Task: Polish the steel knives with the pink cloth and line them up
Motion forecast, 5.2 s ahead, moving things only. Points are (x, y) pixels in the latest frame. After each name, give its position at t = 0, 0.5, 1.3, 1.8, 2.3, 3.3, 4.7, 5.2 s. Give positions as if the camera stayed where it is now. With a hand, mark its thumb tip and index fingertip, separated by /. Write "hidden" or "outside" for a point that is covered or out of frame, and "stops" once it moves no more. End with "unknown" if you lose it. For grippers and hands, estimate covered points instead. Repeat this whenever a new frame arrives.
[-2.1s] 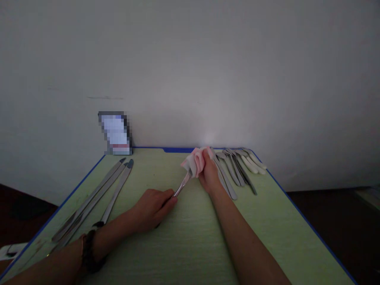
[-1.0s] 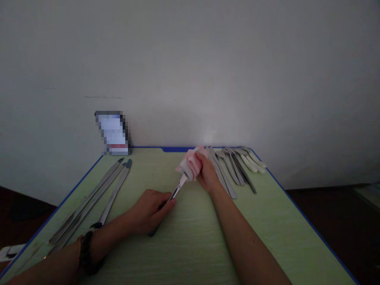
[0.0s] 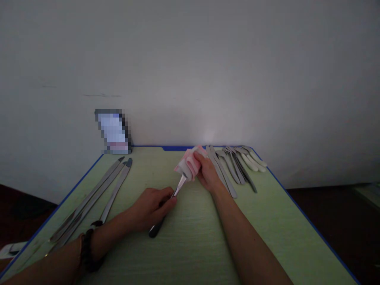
pink and white cloth: (190, 163) (193, 160) (194, 159) (192, 159) (188, 159) (181, 170) (179, 168) (165, 183)
steel table knife: (177, 189) (172, 188) (172, 187) (174, 190) (171, 189) (170, 193) (169, 151) (153, 155)
left hand: (176, 199)/(167, 206) (174, 195)/(165, 204) (172, 194)/(166, 203) (174, 194)/(162, 206) (173, 189)/(163, 204) (174, 189)/(165, 202) (177, 130)/(176, 149) (136, 93)/(144, 114)
right hand: (194, 151)/(192, 157) (199, 150)/(197, 151) (201, 154)/(201, 151) (198, 154)/(199, 151) (196, 157)/(198, 153) (188, 161)/(185, 157) (181, 154)/(175, 152) (149, 168)/(156, 180)

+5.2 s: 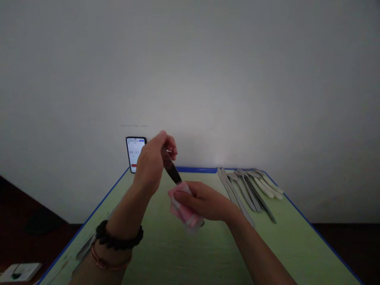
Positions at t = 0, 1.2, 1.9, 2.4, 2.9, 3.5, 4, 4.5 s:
pink and white cloth: (185, 207) (207, 219) (193, 211) (188, 205) (196, 213) (200, 217) stops
steel table knife: (178, 180) (183, 193) (181, 188) (180, 183) (176, 185) (180, 190) (182, 191) (185, 193)
left hand: (168, 132)/(172, 147) (151, 130)/(145, 159) (170, 143)/(160, 161) (172, 140)/(157, 158) (153, 135)/(140, 152) (162, 136)/(152, 156) (166, 138)/(156, 156) (177, 148)/(168, 161)
right hand: (173, 192)/(177, 203) (193, 202)/(192, 215) (176, 197)/(184, 206) (178, 186)/(180, 204) (187, 201)/(184, 209) (193, 205)/(189, 214) (193, 208)/(189, 215) (190, 207)/(188, 219)

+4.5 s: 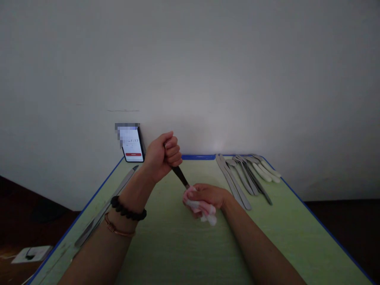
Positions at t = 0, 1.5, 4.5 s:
pink and white cloth: (199, 206) (191, 204) (185, 197)
steel table knife: (183, 180) (181, 179) (178, 174)
left hand: (173, 133)/(163, 147) (180, 134)/(179, 141) (172, 130)/(162, 142)
right hand: (189, 194)/(188, 205) (179, 184)/(180, 199) (173, 181)/(177, 194)

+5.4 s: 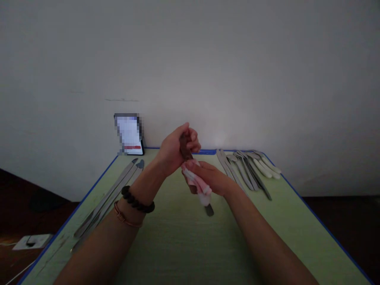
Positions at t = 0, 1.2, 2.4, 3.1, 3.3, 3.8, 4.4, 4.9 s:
pink and white cloth: hidden (209, 189) (195, 174) (175, 191) stops
steel table knife: (195, 173) (217, 186) (184, 147) (155, 139) (168, 143) (218, 162) (218, 180) (220, 178)
left hand: (190, 123)/(191, 139) (198, 161)/(197, 165) (181, 114)/(179, 118) (135, 92)/(139, 93) (155, 101)/(160, 104) (202, 146)/(200, 151) (204, 181)/(202, 171) (218, 184)/(218, 172)

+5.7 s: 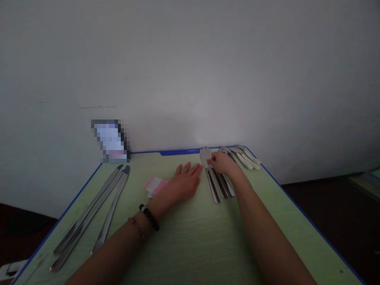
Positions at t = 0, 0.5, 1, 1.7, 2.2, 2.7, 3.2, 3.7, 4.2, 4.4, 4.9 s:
pink and white cloth: (157, 187) (156, 191) (161, 177) (169, 160) (177, 155) (174, 154) (173, 155) (166, 161) (164, 168) (172, 163) (166, 167)
steel table knife: (115, 203) (115, 203) (123, 193) (138, 206) (131, 209) (137, 202) (147, 184) (162, 168) (165, 168) (170, 172) (169, 169)
left hand: (198, 179)/(202, 168) (130, 190)/(139, 182) (145, 208)/(148, 188) (128, 222)/(136, 201) (122, 224)/(126, 214) (129, 213)/(134, 204) (146, 191)/(148, 188) (159, 180)/(160, 171) (160, 184)/(162, 183) (163, 189)/(166, 189) (162, 189)/(166, 190)
right hand: (208, 161)/(210, 165) (154, 182)/(161, 179) (165, 166)/(166, 169) (176, 157)/(178, 159) (183, 153)/(185, 157) (179, 155)/(178, 156) (175, 157)/(172, 157) (181, 155)/(175, 160) (165, 166)/(165, 162) (174, 157)/(174, 158) (168, 163)/(168, 165)

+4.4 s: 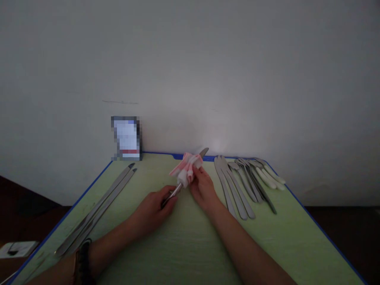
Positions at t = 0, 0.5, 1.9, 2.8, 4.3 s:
pink and white cloth: (186, 168) (180, 172) (179, 174) (177, 175) (174, 178)
steel table knife: (185, 178) (183, 174) (182, 173) (181, 174) (177, 176)
left hand: (176, 197)/(178, 196) (176, 198)/(178, 198) (174, 193)/(170, 192) (170, 191)/(170, 186) (171, 192)/(167, 191)
right hand: (191, 163)/(191, 163) (185, 169)/(185, 171) (182, 168)/(180, 171) (180, 170)/(176, 178) (177, 171)/(172, 179)

